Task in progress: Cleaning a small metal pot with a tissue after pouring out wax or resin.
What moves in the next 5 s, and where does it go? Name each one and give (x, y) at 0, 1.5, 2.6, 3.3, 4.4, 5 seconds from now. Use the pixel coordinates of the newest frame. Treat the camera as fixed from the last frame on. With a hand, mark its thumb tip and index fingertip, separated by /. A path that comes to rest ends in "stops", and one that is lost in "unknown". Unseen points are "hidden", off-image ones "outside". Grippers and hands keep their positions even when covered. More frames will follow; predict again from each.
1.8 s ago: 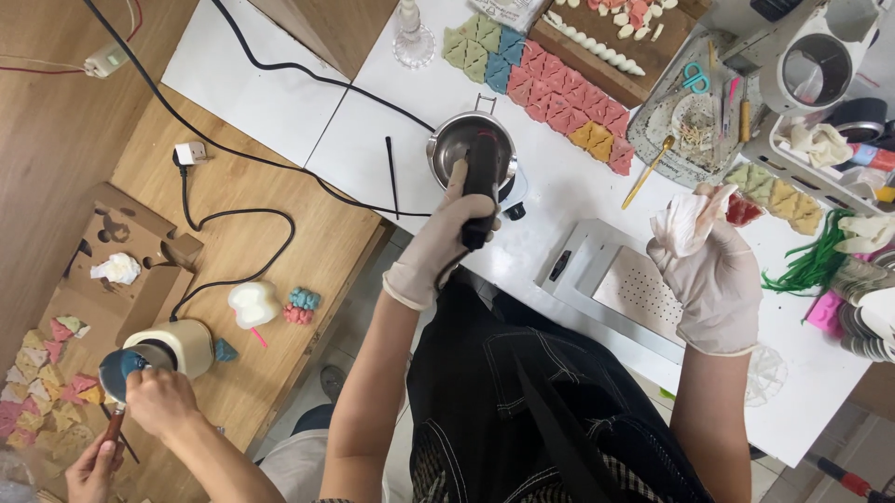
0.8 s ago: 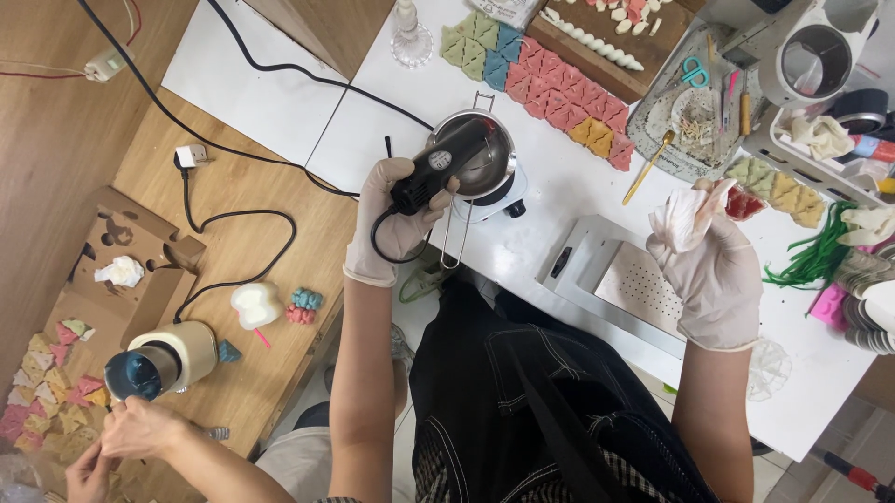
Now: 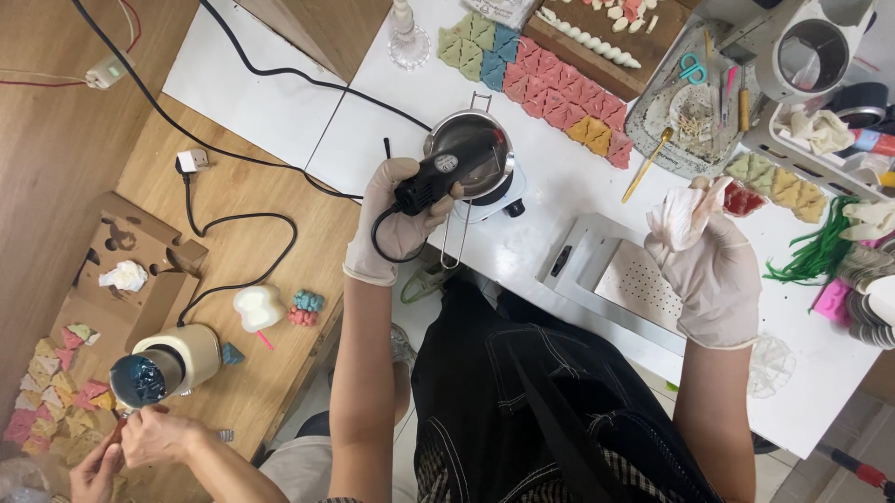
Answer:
black heat gun with red nozzle: (446, 172) (460, 184) (448, 158) (439, 155) (447, 159) (452, 172)
left hand: (409, 164)/(446, 175) (422, 176)/(457, 194) (409, 145)/(446, 162) (398, 142)/(443, 160) (407, 149)/(450, 164) (407, 158)/(452, 173)

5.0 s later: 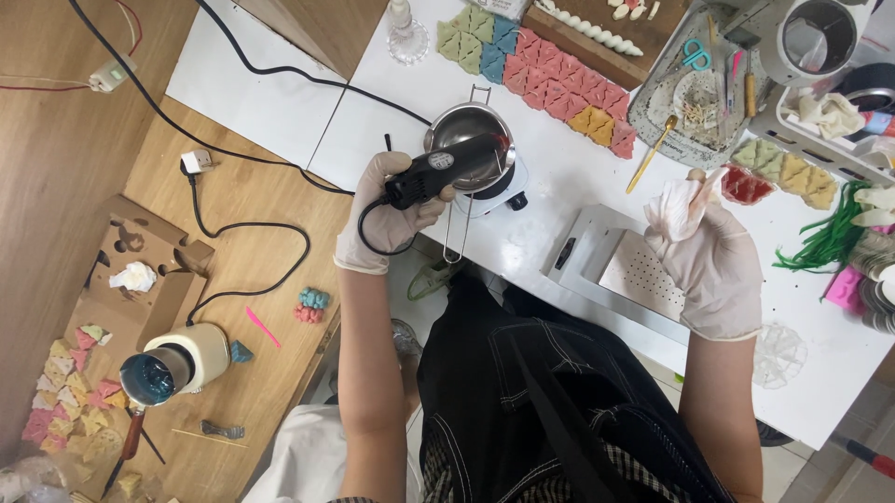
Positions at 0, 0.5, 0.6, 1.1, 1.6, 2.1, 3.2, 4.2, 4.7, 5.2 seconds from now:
black heat gun with red nozzle: (443, 169) (410, 166) (387, 175) (282, 212) (249, 225) (299, 185) (306, 154) stops
small steel pot with wire handle: (470, 145) (470, 145) (470, 145) (470, 145) (470, 145) (470, 145) (474, 133) (552, 133) (533, 110) (544, 137)
crumpled white tissue: (682, 205) (663, 208) (658, 205) (616, 195) (622, 197) (591, 197) (552, 123) (549, 156) (517, 128) (532, 160)
left hand: (400, 157)/(446, 170) (378, 177)/(416, 150) (356, 191)/(394, 160) (277, 264)/(296, 203) (291, 250)/(251, 229) (337, 224)/(295, 206) (459, 188)/(486, 225) (506, 195)/(507, 232) (493, 194)/(494, 217) (498, 208)/(501, 241)
right hand: (709, 203)/(696, 186) (688, 203)/(676, 190) (680, 199)/(668, 184) (638, 190)/(625, 174) (644, 190)/(630, 176) (607, 180)/(599, 182) (553, 120)/(552, 116) (526, 216)/(529, 164) (505, 206)/(501, 135) (535, 207)/(511, 168)

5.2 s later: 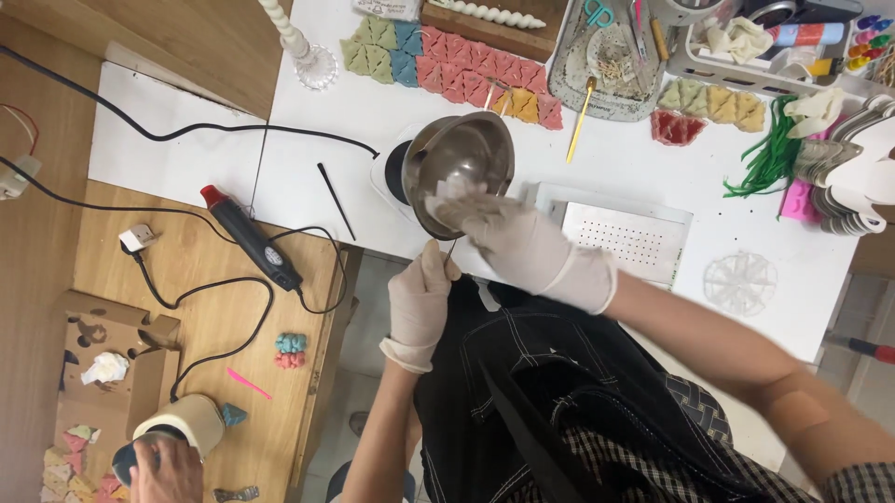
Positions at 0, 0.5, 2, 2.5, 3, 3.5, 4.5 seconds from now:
small steel pot with wire handle: (459, 170) (476, 176) (568, 220) (567, 187) (614, 176) (626, 133) (686, 76)
crumpled white tissue: (454, 194) (487, 183) (586, 206) (543, 222) (589, 213) (670, 207) (698, 199)
left hand: (435, 248)/(450, 275) (442, 251)/(456, 284) (524, 253)/(500, 295) (525, 243)/(517, 270) (561, 227)/(559, 234) (569, 194)/(580, 243) (615, 167)/(624, 209)
right hand: (471, 237)/(435, 209) (513, 230)/(477, 204) (615, 206)/(588, 194) (560, 254)/(542, 222) (597, 236)/(587, 209) (718, 207)/(679, 197) (747, 204)/(712, 180)

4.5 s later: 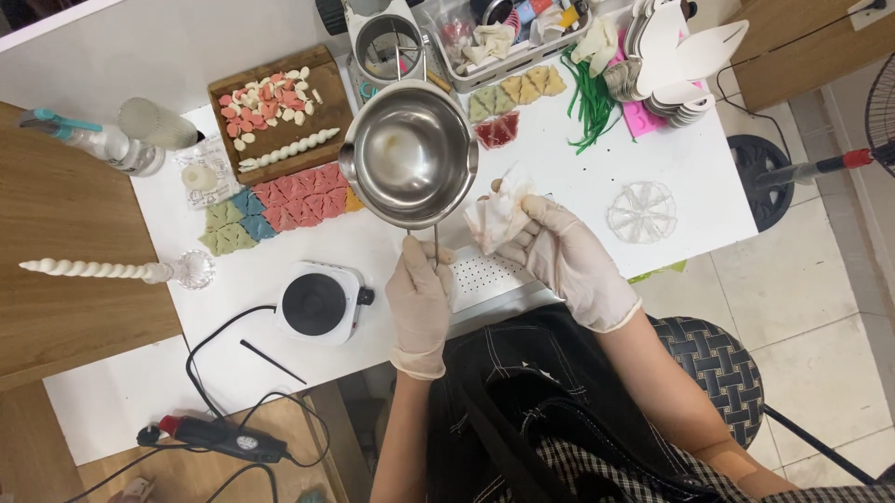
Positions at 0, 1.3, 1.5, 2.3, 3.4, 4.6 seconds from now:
small steel pot with wire handle: (410, 154) (426, 158) (422, 160) (316, 168) (397, 158) (487, 259)
crumpled white tissue: (498, 217) (438, 206) (424, 228) (443, 225) (455, 224) (460, 249)
left hand: (411, 244)/(448, 262) (424, 254)/(435, 257) (417, 251)/(430, 257) (346, 254)/(399, 260) (378, 244)/(420, 270) (450, 303)/(466, 346)
right hand: (530, 200)/(499, 196) (456, 233)/(421, 196) (454, 233)/(422, 197) (485, 236)/(422, 211) (473, 214)/(440, 200) (457, 254)/(454, 244)

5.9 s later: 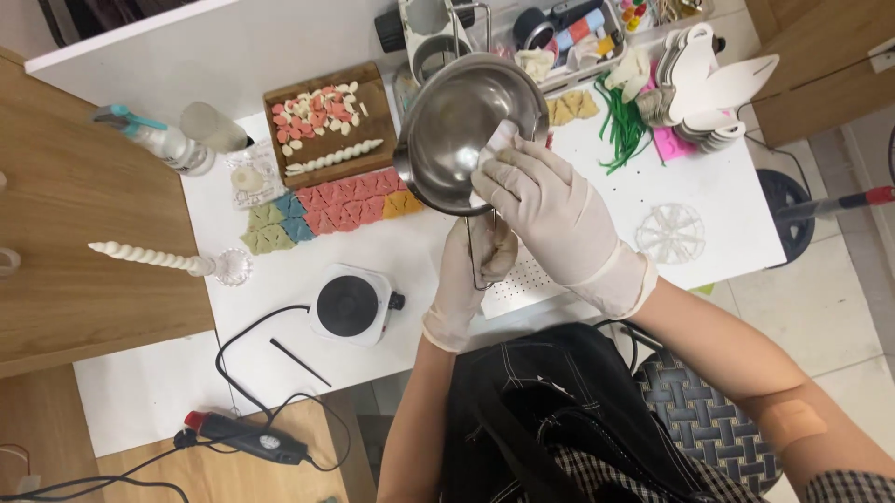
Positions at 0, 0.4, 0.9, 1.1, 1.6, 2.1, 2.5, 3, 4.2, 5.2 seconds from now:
small steel pot with wire handle: (468, 133) (451, 55) (438, 71) (422, 91) (422, 115) (353, 98) (446, 95) (392, 114) (428, 132) (451, 164)
crumpled white tissue: (496, 147) (481, 66) (419, 113) (442, 108) (383, 177) (447, 132) (378, 127) (331, 193) (563, 105) (461, 214)
left hand: (471, 207)/(494, 243) (452, 153)/(483, 161) (463, 149)/(456, 126) (426, 145)/(443, 117) (415, 150)/(454, 152) (387, 159)/(446, 191) (429, 171)/(456, 142) (430, 190)/(451, 163) (404, 219)/(381, 227) (393, 236)/(373, 230)
right hand: (509, 205)/(477, 172) (488, 154)/(459, 103) (438, 168)/(419, 126) (456, 169)/(425, 129) (388, 222)/(380, 179) (465, 165)/(461, 119) (316, 183)/(349, 135) (309, 241)/(315, 206) (597, 114)/(591, 74) (507, 247)/(452, 231)

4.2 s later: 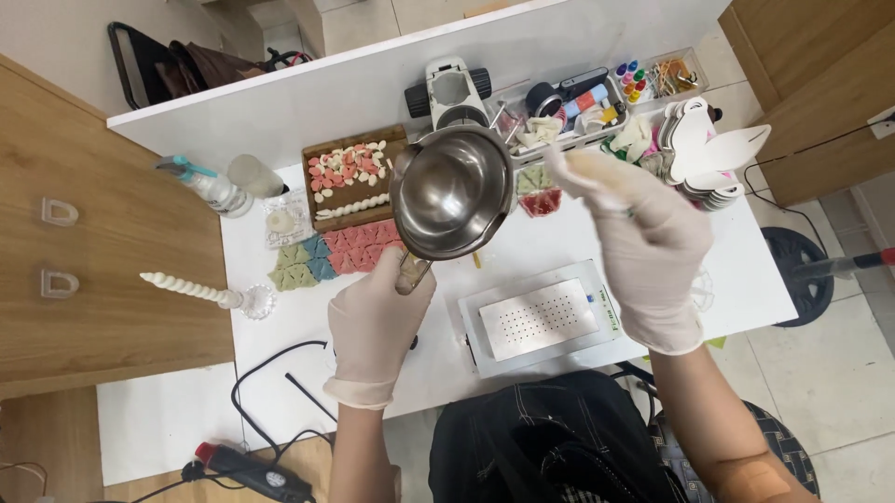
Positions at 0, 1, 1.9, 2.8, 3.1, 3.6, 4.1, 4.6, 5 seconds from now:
small steel pot with wire handle: (450, 193) (471, 220) (499, 213) (479, 241) (456, 247) (452, 253) (432, 263) (439, 236) (421, 236)
crumpled white tissue: (571, 173) (479, 265) (493, 228) (478, 260) (439, 276) (443, 281) (453, 255) (413, 275) (410, 290)
left hand: (425, 269)/(405, 275) (415, 283)/(398, 277) (430, 261)/(415, 265) (411, 248)/(327, 201) (370, 173)/(418, 159) (301, 134)/(359, 169) (313, 102)/(345, 166) (270, 132)/(310, 184) (249, 145)/(282, 192)
right hand: (600, 181)/(593, 149) (520, 296)/(471, 279) (502, 270)/(479, 231) (493, 289)/(471, 269) (455, 301)/(434, 279) (456, 308)/(427, 282) (450, 321)/(440, 261) (416, 301)/(406, 265) (433, 307)/(401, 289)

